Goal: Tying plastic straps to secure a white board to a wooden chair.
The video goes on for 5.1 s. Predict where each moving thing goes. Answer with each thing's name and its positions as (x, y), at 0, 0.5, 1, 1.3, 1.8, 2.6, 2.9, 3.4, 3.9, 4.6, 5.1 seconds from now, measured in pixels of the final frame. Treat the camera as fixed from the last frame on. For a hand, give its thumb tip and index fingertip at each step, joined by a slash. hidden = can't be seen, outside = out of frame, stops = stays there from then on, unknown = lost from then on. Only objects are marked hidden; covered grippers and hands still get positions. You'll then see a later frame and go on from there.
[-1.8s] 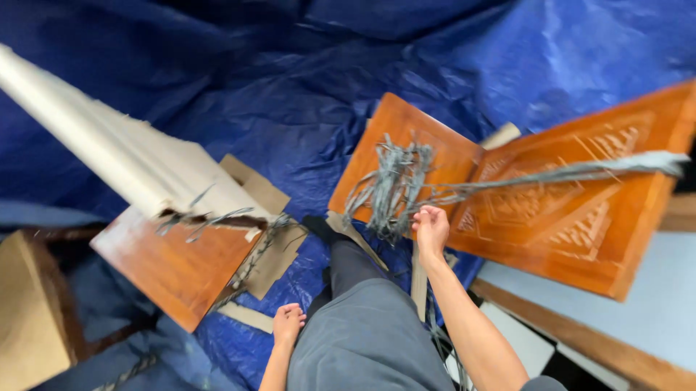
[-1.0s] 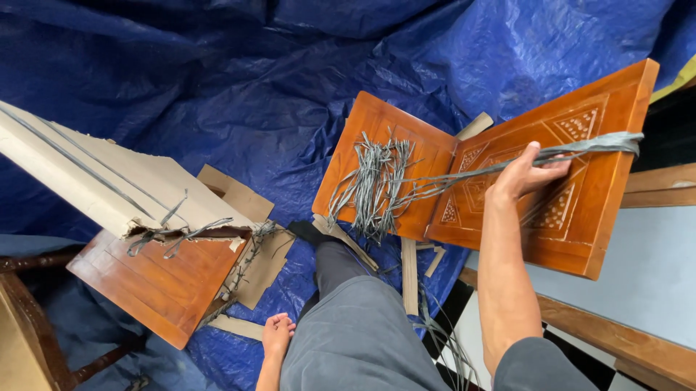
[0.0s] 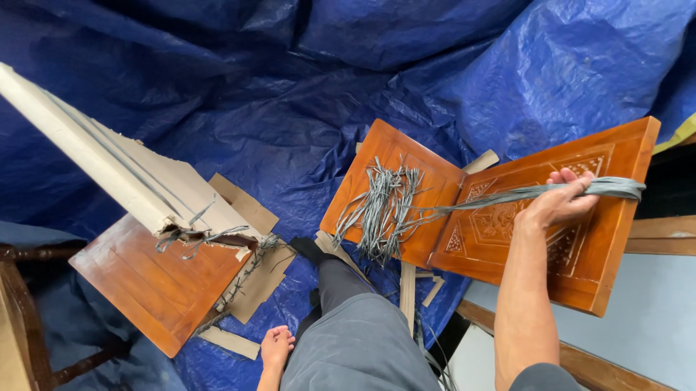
single grey plastic strap: hidden hidden (547, 215) (473, 218) (315, 256) (243, 271) (265, 289) (247, 322) (12, 131) (165, 208) (220, 242)
bunch of long grey plastic straps: (549, 190) (558, 208) (538, 213) (419, 237) stops
left hand: (285, 331)/(286, 329) (287, 334)/(289, 331) (291, 336)/(293, 333) (297, 323)/(297, 318) (301, 284)/(314, 297) (268, 328)/(248, 315) (251, 332)/(255, 332) (240, 330)/(243, 335) outside (126, 228)/(130, 227) (218, 283)/(221, 276)
right hand: (591, 180)/(587, 173) (585, 204)/(569, 206) (548, 225)/(552, 214) (435, 222)/(428, 219) (310, 251)/(295, 256) (252, 292)/(243, 305) (292, 243)/(297, 227) (257, 311)/(265, 314) (40, 112)/(49, 128) (185, 213)/(181, 221) (247, 257)/(244, 259)

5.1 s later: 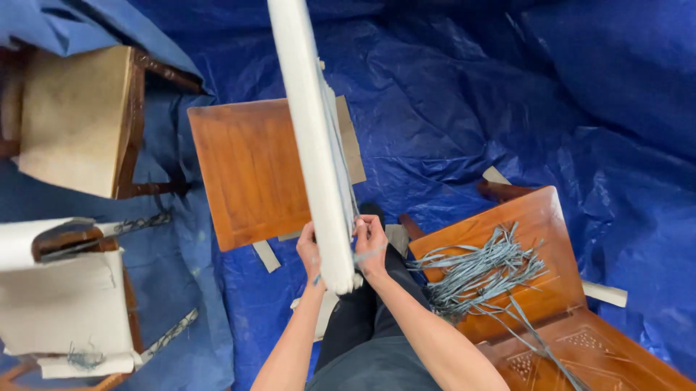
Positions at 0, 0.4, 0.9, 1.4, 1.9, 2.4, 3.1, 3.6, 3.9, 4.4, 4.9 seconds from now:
single grey plastic strap: (348, 190) (345, 225) (335, 224) (329, 228) (339, 240) (337, 234) (344, 224) (341, 223) (341, 222) (341, 217) (345, 209)
left hand: (324, 227)/(330, 224) (346, 225)/(349, 227) (341, 227)/(350, 231) (334, 234)/(345, 235) (353, 253)/(360, 266) (351, 256)/(365, 275) (345, 231)/(346, 225) (347, 223)/(351, 229) (344, 221)/(349, 221) (323, 215)/(328, 217) (312, 208)/(317, 210)
right hand: (360, 221)/(355, 219) (356, 245)/(353, 247) (349, 265)/(341, 261) (339, 247)/(339, 245) (336, 243)/(336, 239) (342, 249)/(333, 243) (352, 248)/(344, 243) (343, 243)/(341, 241) (340, 242)/(341, 241) (362, 223)/(361, 223) (378, 219)/(378, 224)

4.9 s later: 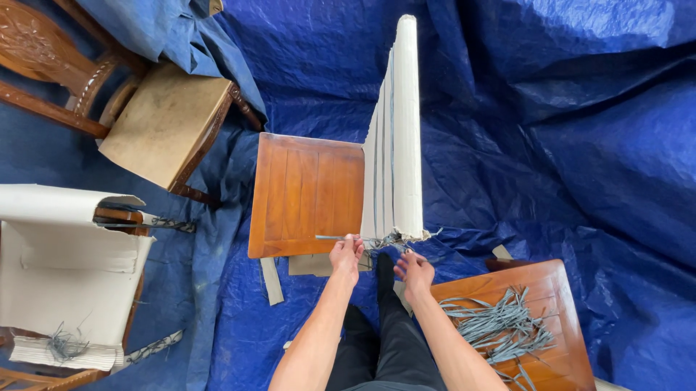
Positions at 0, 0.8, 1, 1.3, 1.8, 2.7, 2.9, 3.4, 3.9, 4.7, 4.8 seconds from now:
left hand: (348, 234)/(350, 238) (379, 248)/(375, 232) (376, 244)/(374, 239) (367, 244)/(371, 244) (373, 244)/(373, 244) (378, 241)/(375, 239) (380, 240)/(376, 238) (382, 240)/(376, 238) (378, 247)/(372, 245) stops
right hand: (406, 253)/(404, 259) (386, 248)/(391, 258) (387, 249)/(388, 257) (393, 248)/(389, 256) (392, 249)/(390, 252) (387, 253)/(381, 255) (384, 251)/(379, 253) (384, 248)/(381, 254) (386, 245)/(381, 248) stops

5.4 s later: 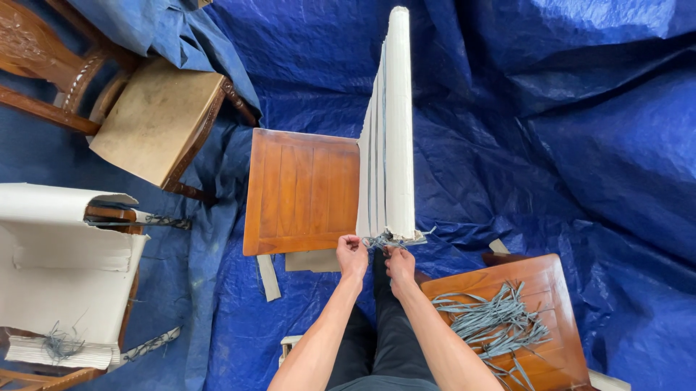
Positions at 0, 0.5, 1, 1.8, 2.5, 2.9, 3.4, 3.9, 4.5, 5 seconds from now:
bunch of long grey plastic straps: (521, 371) (521, 371) (521, 371) (521, 371) (521, 371) (521, 371) (521, 371) (521, 371) outside outside
left hand: (363, 241)/(358, 239) (362, 241)/(355, 241) (359, 241)/(353, 241) (365, 254)/(357, 246) (333, 341)/(337, 336) (335, 340)/(338, 336) (372, 346)/(376, 343) (365, 351)/(368, 348) (392, 340)/(395, 337) (371, 355)/(374, 353)
right hand: (393, 245)/(385, 250) (395, 247)/(386, 251) (392, 247)/(386, 251) (401, 261)/(396, 261) (436, 315)/(431, 310) (473, 327)/(470, 322) (532, 370)/(530, 364) (533, 383)/(530, 373) outside outside

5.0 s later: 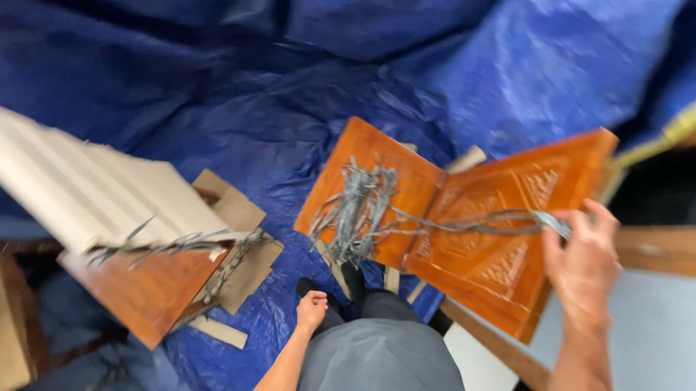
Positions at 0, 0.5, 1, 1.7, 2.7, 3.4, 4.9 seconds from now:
bunch of long grey plastic straps: (522, 218) (509, 190) (354, 230) (314, 250) (313, 248) (318, 247) (320, 242)
left hand: (322, 301)/(324, 297) (321, 294)/(324, 289) (317, 275)/(324, 268) (274, 302)/(279, 294) (271, 302)/(285, 293) (273, 300)/(284, 298) (277, 298)/(279, 291)
right hand: (549, 232)/(556, 219) (555, 139)/(555, 139) (334, 273)/(328, 264) (283, 299)/(279, 304) (283, 311)/(281, 308) (288, 303)/(292, 307) (286, 306)/(291, 307)

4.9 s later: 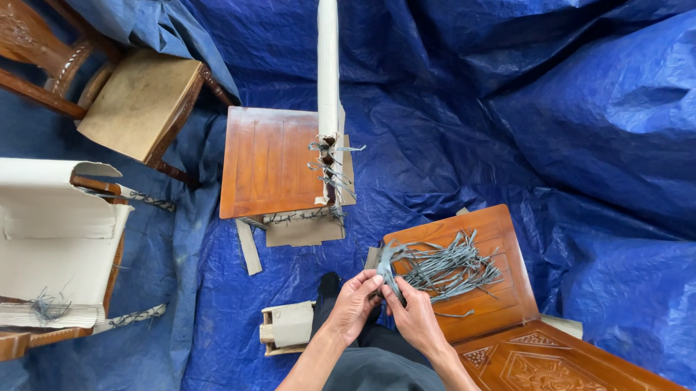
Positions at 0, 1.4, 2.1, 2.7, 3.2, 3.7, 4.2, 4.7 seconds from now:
bunch of long grey plastic straps: (389, 269) (431, 253) (430, 255) (394, 253) (359, 236) (316, 221) (293, 223) (305, 226)
left hand: (378, 278)/(381, 275) (279, 233)/(296, 236) (316, 230)/(326, 256) (283, 243)/(296, 249) (268, 223)/(286, 227) (291, 222)/(309, 221) (298, 220)/(307, 214) (308, 228)/(304, 232)
right hand: (385, 290)/(384, 294) (448, 267)/(435, 271) (409, 259)/(390, 258) (388, 261)/(382, 273) (362, 246)/(370, 247) (323, 222)/(317, 237) (307, 227)/(307, 242) (319, 221)/(320, 236)

